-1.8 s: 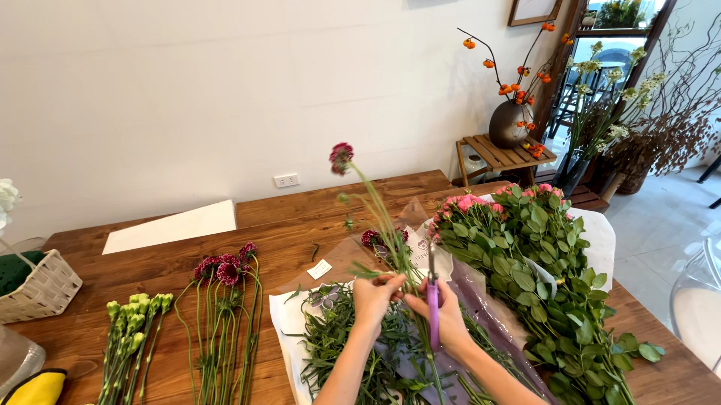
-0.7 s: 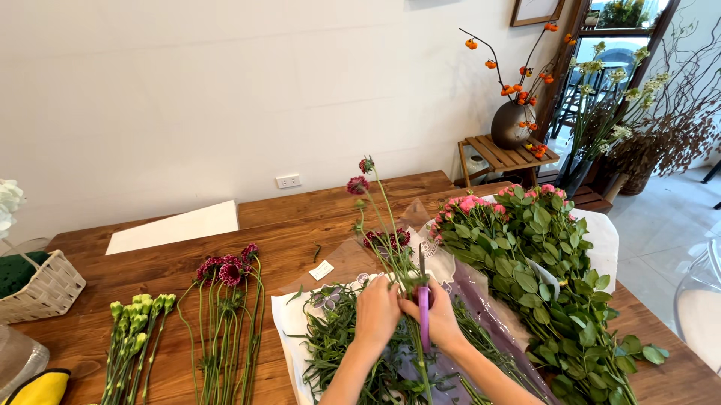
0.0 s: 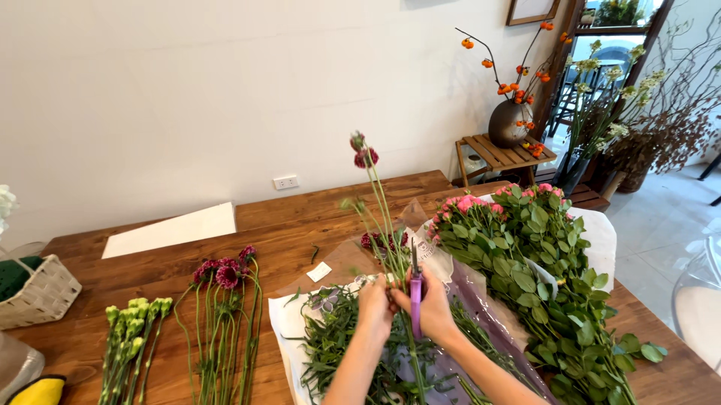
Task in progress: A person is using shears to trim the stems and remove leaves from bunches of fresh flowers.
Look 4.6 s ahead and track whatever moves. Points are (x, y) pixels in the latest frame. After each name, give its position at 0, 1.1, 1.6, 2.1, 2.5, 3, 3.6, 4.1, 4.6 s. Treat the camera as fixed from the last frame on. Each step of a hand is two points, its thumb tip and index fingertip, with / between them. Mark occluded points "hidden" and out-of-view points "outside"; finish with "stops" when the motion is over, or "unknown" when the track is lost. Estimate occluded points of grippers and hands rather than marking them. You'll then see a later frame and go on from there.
purple-handled shears: (416, 290) (405, 289) (416, 289) (411, 312) (392, 332) (402, 356) (468, 351) (469, 327) (461, 319)
burgundy scabiosa stem with buds: (398, 270) (364, 265) (341, 269) (266, 254) (203, 327) (225, 362) hidden hidden hidden
single-bloom burgundy scabiosa stem: hidden hidden hidden hidden hidden hidden hidden (444, 312) (426, 295)
left hand: (382, 276)/(392, 282) (379, 259)/(387, 266) (338, 251)/(355, 269) (277, 227)/(281, 235) (213, 307)/(199, 302) (218, 366)/(211, 335) (356, 291)/(361, 292) (402, 305)/(405, 313) (378, 278)/(382, 288)
right hand: (390, 293)/(405, 286) (373, 290)/(388, 280) (385, 291)/(399, 285) (393, 320)/(407, 315) (377, 347)/(383, 339) (389, 365)/(398, 362) (469, 354)/(467, 359) (467, 331)/(466, 332) (435, 326)/(442, 321)

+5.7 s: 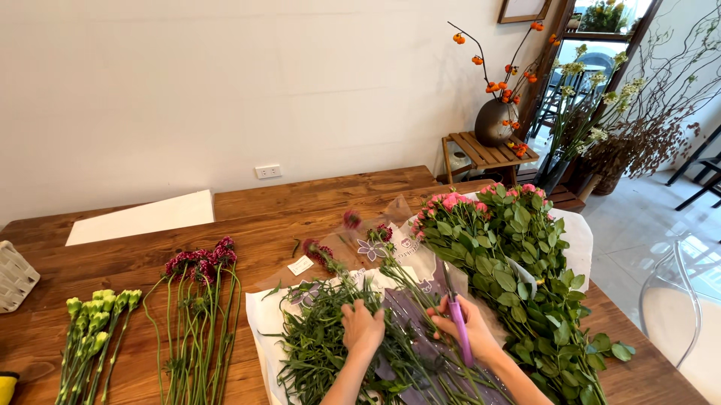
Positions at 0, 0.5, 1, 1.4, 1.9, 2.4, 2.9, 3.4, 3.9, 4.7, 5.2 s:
purple-handled shears: (456, 313) (423, 305) (476, 238) (429, 289) (382, 321) (426, 337) (454, 342) (446, 320) (420, 311) (404, 309) (386, 310)
single-bloom burgundy scabiosa stem: (428, 306) (386, 265) (454, 225) (386, 249) (246, 287) (185, 348) (185, 348) (185, 348) hidden hidden hidden
branched two-bloom burgundy scabiosa stem: (381, 326) (373, 327) (373, 327) (373, 327) (373, 327) (373, 327) (373, 327) (407, 305) (383, 285) (373, 285) (369, 292)
left hand: (382, 309)/(362, 303) (382, 263)/(390, 270) (384, 306)/(383, 322) (370, 257)/(372, 254) (258, 270)/(260, 269) (246, 325)/(253, 322) (369, 329)/(375, 329) (401, 290)/(396, 295) (371, 270)/(368, 258) (374, 260)/(368, 263) (351, 256)/(351, 261)
right hand: (432, 321)/(439, 314) (400, 298)/(406, 299) (454, 236)/(460, 227) (401, 284)/(410, 282) (361, 320)/(368, 319) (408, 346)/(428, 343) (454, 342)/(450, 349) (420, 328)/(428, 320) (394, 312)/(405, 304) (374, 313)/(391, 305) (357, 322)/(378, 306)

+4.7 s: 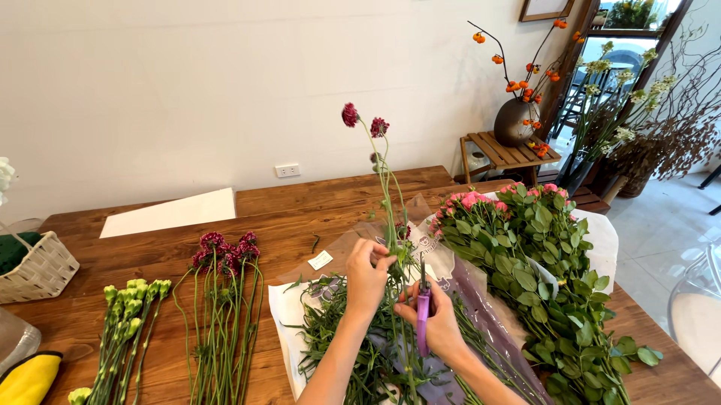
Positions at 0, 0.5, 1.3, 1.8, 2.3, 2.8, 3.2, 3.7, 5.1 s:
purple-handled shears: (424, 304) (405, 304) (416, 306) (438, 291) (444, 295) (426, 299) (427, 292) (434, 283) (430, 294)
branched two-bloom burgundy scabiosa stem: (398, 270) (394, 277) (407, 292) (428, 283) (423, 276) (409, 280) (407, 286) (407, 288) (402, 291)
left hand: (394, 256)/(388, 258) (371, 251)/(371, 256) (402, 273)/(400, 260) (407, 291)/(415, 289) (406, 270)/(389, 237) (387, 262)/(394, 266) (389, 262)/(389, 284) (400, 269)/(397, 299) (301, 242)/(301, 266)
right hand: (394, 307)/(411, 299) (376, 315)/(398, 300) (388, 316)/(403, 304) (416, 293)/(424, 286) (411, 300)/(427, 292) (396, 307)/(413, 293) (397, 302)/(412, 288) (401, 296)/(420, 282) (397, 317)/(416, 299)

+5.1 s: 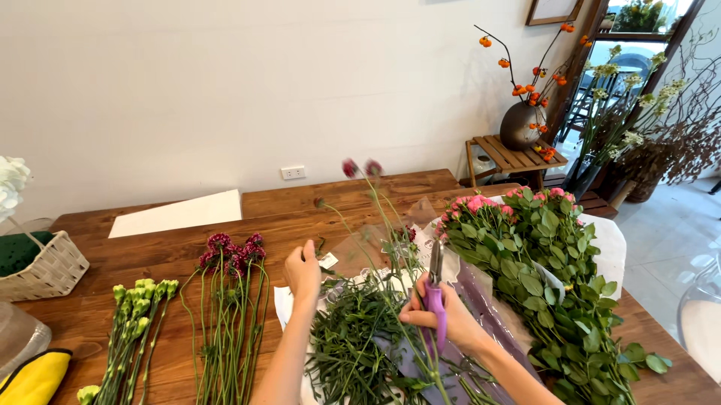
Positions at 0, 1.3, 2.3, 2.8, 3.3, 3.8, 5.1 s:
purple-handled shears: (435, 295) (440, 300) (413, 287) (411, 288) (417, 290) (419, 294) (425, 292)
branched two-bloom burgundy scabiosa stem: (410, 287) (410, 296) (394, 284) (394, 289) (400, 283) (399, 290) (405, 289)
left hand: (306, 242)/(307, 265) (367, 284)/(368, 267) (382, 241)/(381, 246) (379, 249)/(377, 250) (395, 259)/(392, 256) (382, 272)/(386, 272) (403, 278)/(390, 264)
right hand: (402, 317)/(420, 300) (408, 324)/(426, 304) (385, 290)/(402, 283) (385, 294)/(401, 286) (390, 300)/(405, 288) (397, 304)/(412, 293) (397, 301)/(413, 289)

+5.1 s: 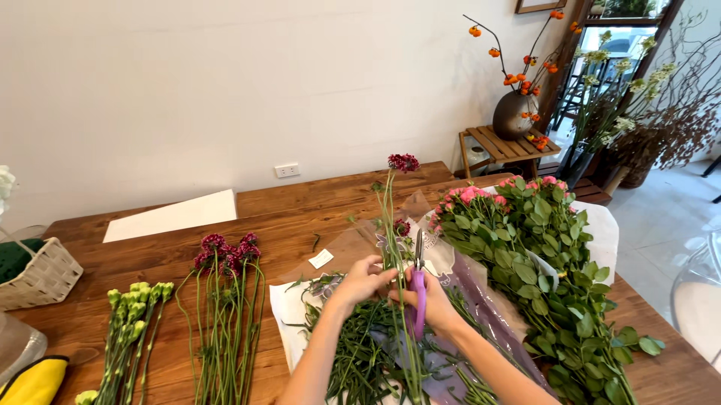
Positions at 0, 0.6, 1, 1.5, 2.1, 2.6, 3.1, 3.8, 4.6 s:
purple-handled shears: (418, 283) (421, 280) (435, 283) (428, 288) (419, 286) (422, 278) (409, 279) (398, 291) (399, 292)
branched two-bloom burgundy scabiosa stem: (399, 281) (401, 280) (417, 281) (406, 286) (402, 286) (403, 280) (390, 283) (377, 274) (353, 268)
left hand: (396, 271)/(383, 258) (391, 278)/(391, 289) (369, 284)/(360, 275) (384, 250)/(389, 259) (375, 254)/(376, 246) (383, 277)/(398, 274) (373, 272)/(376, 282) (343, 256)/(324, 257) (343, 229)/(355, 234)
right hand: (390, 294)/(406, 281) (394, 289)/(412, 281) (407, 292)/(423, 281) (400, 301)/(409, 286) (391, 294)/(397, 284) (394, 292)/(404, 277) (381, 296)/(392, 282) (380, 310)/(386, 295) (369, 291)/(388, 289)

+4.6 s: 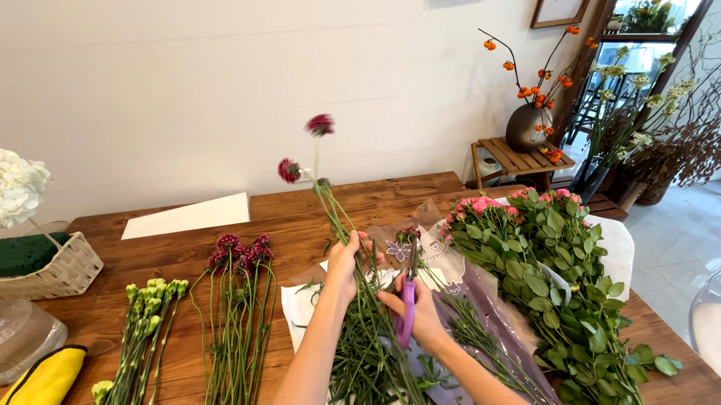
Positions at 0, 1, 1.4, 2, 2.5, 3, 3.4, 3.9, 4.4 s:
purple-handled shears: (408, 295) (418, 318) (419, 294) (414, 295) (422, 300) (434, 320) (421, 288) (412, 283) (409, 287)
branched two-bloom burgundy scabiosa stem: (363, 270) (347, 280) (377, 291) (377, 292) (374, 288) (352, 287) (364, 281) (370, 279) (371, 286)
left hand: (355, 232)/(366, 237) (322, 227)/(333, 229) (364, 240)/(370, 242) (344, 226)/(381, 227) (365, 234)/(377, 238) (337, 231)/(349, 236) (355, 231)/(370, 235) (373, 238)/(378, 248) (367, 235)/(381, 246)
right hand: (378, 293)/(397, 292) (397, 329)/(405, 321) (393, 290)/(399, 297) (391, 299)/(401, 298) (396, 298)/(407, 297) (406, 326)/(420, 322) (392, 287)/(402, 284) (384, 281)/(398, 277) (384, 295)/(398, 283)

